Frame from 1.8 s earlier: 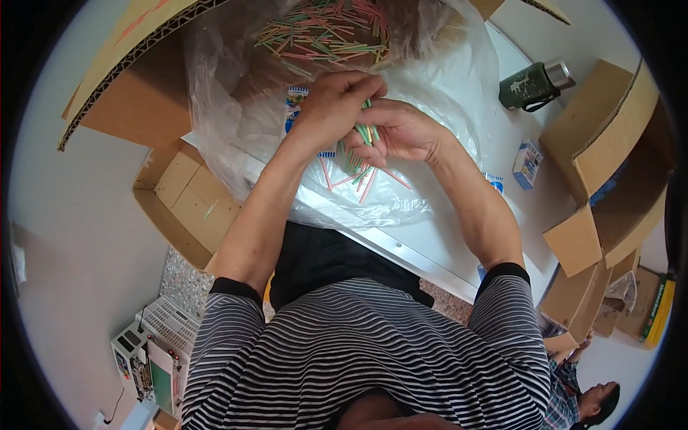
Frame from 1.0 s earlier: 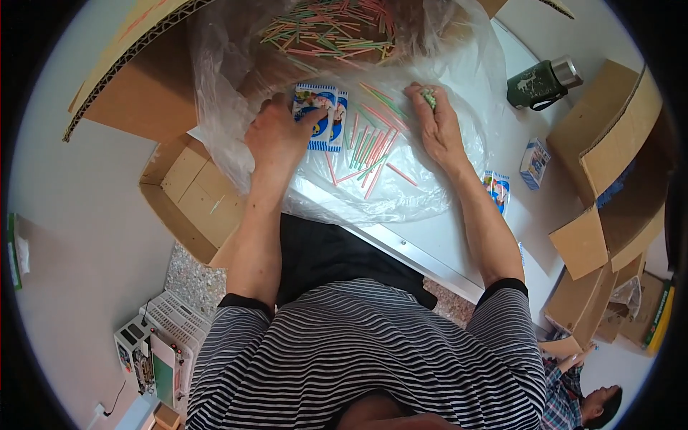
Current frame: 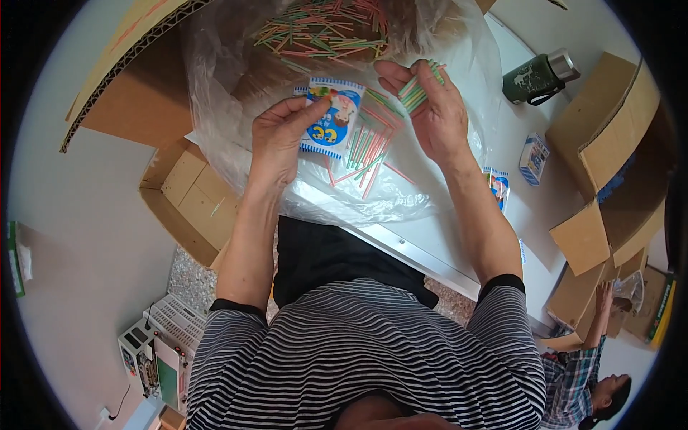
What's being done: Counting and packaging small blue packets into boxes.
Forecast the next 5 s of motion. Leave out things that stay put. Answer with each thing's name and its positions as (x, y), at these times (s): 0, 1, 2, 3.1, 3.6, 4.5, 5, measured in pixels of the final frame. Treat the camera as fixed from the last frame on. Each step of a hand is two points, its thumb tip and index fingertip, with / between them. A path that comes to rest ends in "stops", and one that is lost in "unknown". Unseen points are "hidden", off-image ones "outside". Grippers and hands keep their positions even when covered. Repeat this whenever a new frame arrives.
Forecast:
blue and white candy packet: (331, 118) (375, 141) (394, 140) (486, 196) stops
bundle of green and pink candy sticks: hidden hidden hidden hidden hidden (375, 135) (389, 155)
blue and white candy packet: hidden (312, 112) (312, 112) (312, 110) (314, 126) (297, 106) (297, 106)
left hand: (320, 103)/(320, 101) (365, 130)/(366, 126) (360, 130)/(353, 116) (298, 118)/(293, 122) (297, 123)/(293, 126) (369, 82)/(370, 67) (391, 117)/(395, 123)
right hand: (429, 65)/(408, 72) (424, 72)/(401, 84) (409, 132)/(406, 123) outside (431, 18)/(410, 19) (356, 116)/(353, 137) (374, 127)/(365, 148)

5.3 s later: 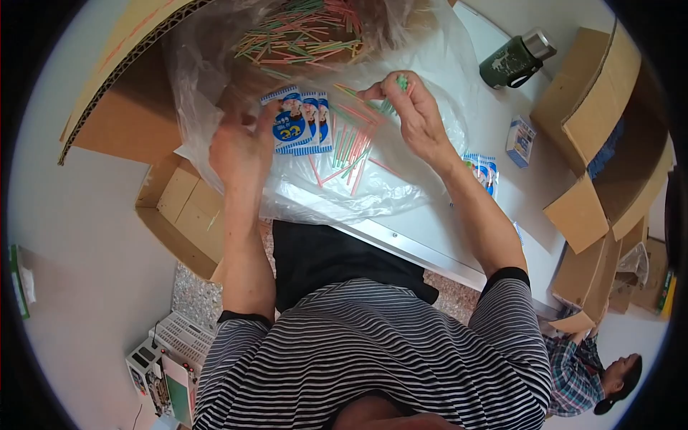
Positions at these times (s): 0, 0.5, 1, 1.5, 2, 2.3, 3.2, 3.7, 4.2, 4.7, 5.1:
bundle of green and pink candy sticks: (396, 92) (385, 106) (411, 75) (381, 86) (404, 79) (392, 91) hidden hidden hidden hidden hidden
blue and white candy packet: (288, 117) (280, 115) (328, 119) (346, 126) (359, 144) (363, 147) (352, 140) (474, 185) stops
blue and white candy packet: hidden hidden (294, 117) (294, 117) (294, 117) (294, 117) (294, 117) (298, 122) (285, 116) (284, 133) (275, 105)
left hand: (277, 101)/(254, 106) (278, 112)/(271, 114) (316, 114)/(317, 119) (344, 122)/(345, 125) (353, 143)/(346, 156) (358, 144)/(357, 153) (347, 134)/(347, 127) (297, 126)/(276, 130) (292, 117)/(286, 122) (269, 124)/(265, 118) (262, 114)/(257, 110)
right hand: (384, 90)/(372, 95) (382, 101)/(374, 104) (421, 55)/(397, 58) (398, 58)/(372, 63) (428, 52)/(400, 52) (412, 66)/(383, 72) (370, 132)/(360, 120) (480, 172)/(492, 149) (344, 17)/(346, 11) (399, 40)/(394, 32) outside

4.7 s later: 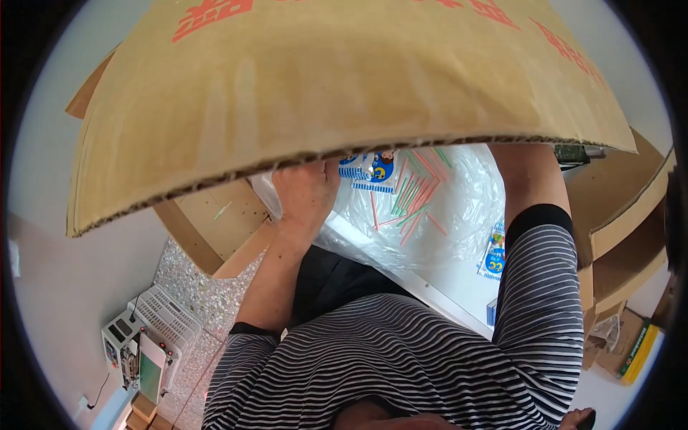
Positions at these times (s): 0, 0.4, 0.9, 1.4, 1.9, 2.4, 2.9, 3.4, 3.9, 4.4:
bundle of mostly green candy sticks: hidden hidden (418, 132) (414, 168) (442, 142) (436, 154) (504, 151) (499, 156) (496, 159) (513, 175)
blue and white candy packet: (353, 164) (356, 135) (385, 93) (423, 111) (363, 105) (385, 125) (400, 165) (398, 166) (391, 168) (404, 186)
left hand: (333, 145)/(329, 136) (334, 137)/(329, 130) (360, 87)/(372, 90) (407, 97)/(413, 108) (343, 97)/(348, 106) (389, 117)/(389, 119) (415, 168)/(414, 166) (413, 171)/(409, 168) (405, 168)/(403, 162) (426, 193)/(424, 181)
right hand: (477, 94)/(471, 81) (446, 23)/(433, 15) (417, 108)/(388, 113) (414, 144)/(394, 147) (433, 138)/(421, 142) (428, 157)/(423, 147) (516, 139)/(494, 128) (513, 144)/(491, 132) (511, 147)/(488, 135) (527, 166)/(507, 154)

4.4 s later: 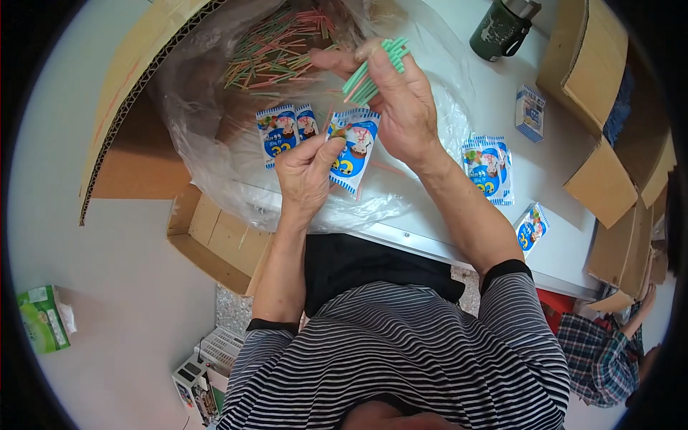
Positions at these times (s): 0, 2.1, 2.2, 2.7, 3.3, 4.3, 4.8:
blue and white candy packet: (350, 148) (479, 167) stops
bundle of pink candy sticks: hidden hidden hidden hidden (341, 5) (348, 71) (344, 61)
blue and white candy packet: (277, 133) (296, 132) (305, 127) (291, 141) (291, 128) (271, 124) (336, 140)
left hand: (339, 141)/(342, 133) (295, 135)/(278, 135) (291, 136)/(277, 138) (281, 140)/(274, 145) (278, 131)/(274, 134) (265, 121)/(260, 122) (326, 133)/(327, 141)
right hand: (381, 53)/(353, 59) (327, 26)/(328, 13) (323, 23)/(324, 8) (334, 20)/(338, 6) (339, 6)/(332, 10) (343, 52)/(324, 56) (351, 36)/(327, 44)

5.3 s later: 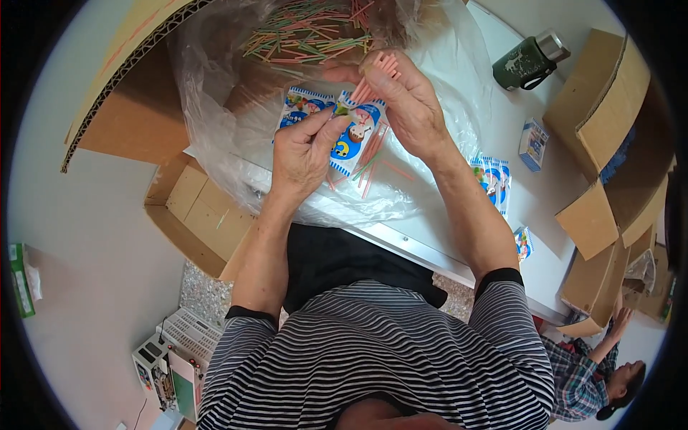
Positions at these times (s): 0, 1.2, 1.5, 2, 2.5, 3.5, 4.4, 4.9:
blue and white candy packet: (355, 133) (482, 185) (472, 185) stops
bundle of green and pink candy sticks: hidden hidden hidden hidden hidden (362, 122) (407, 64) (386, 67)
blue and white candy packet: (300, 110) (302, 120) (300, 120) (283, 109) (270, 103) (379, 73) (332, 97) (344, 112)
left hand: (346, 122)/(347, 121) (302, 122)/(281, 120) (296, 120)/(285, 127) (284, 117)/(279, 112) (272, 113)/(271, 108) (363, 60)/(374, 68) (321, 87)/(326, 90) (335, 101)/(342, 101)
right hand: (377, 69)/(358, 78) (478, 170)/(480, 150) (404, 63)/(405, 49) (358, 33)/(351, 8) (347, 31)/(349, 20) (349, 90)/(344, 118) (403, 50)/(386, 53) (398, 41)/(370, 43)

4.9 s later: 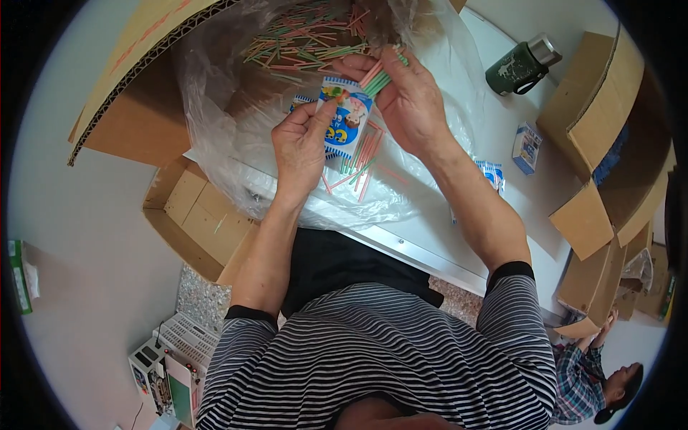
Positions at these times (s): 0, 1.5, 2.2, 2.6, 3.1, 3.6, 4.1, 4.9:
blue and white candy packet: (342, 116) (357, 137) (477, 187) (466, 183) stops
blue and white candy packet: (302, 105) (302, 105) (307, 126) (309, 125) (291, 125) (286, 121) stops
bundle of mostly pink candy sticks: hidden hidden hidden hidden hidden hidden (335, 64) (348, 75)
left hand: (333, 106)/(340, 106) (356, 125)/(358, 118) (302, 128)/(282, 125) (295, 127)/(288, 130) (283, 124)/(280, 123) (277, 109)/(263, 100) (313, 15)/(322, 20) (295, 19)/(333, 34)
right hand: (394, 48)/(368, 50) (373, 78)/(341, 84) (479, 170)/(485, 149) (323, 38)/(323, 18) (379, 50)/(369, 33) (344, 29)/(333, 28) (327, 52)/(317, 65) (335, 67)/(330, 76)

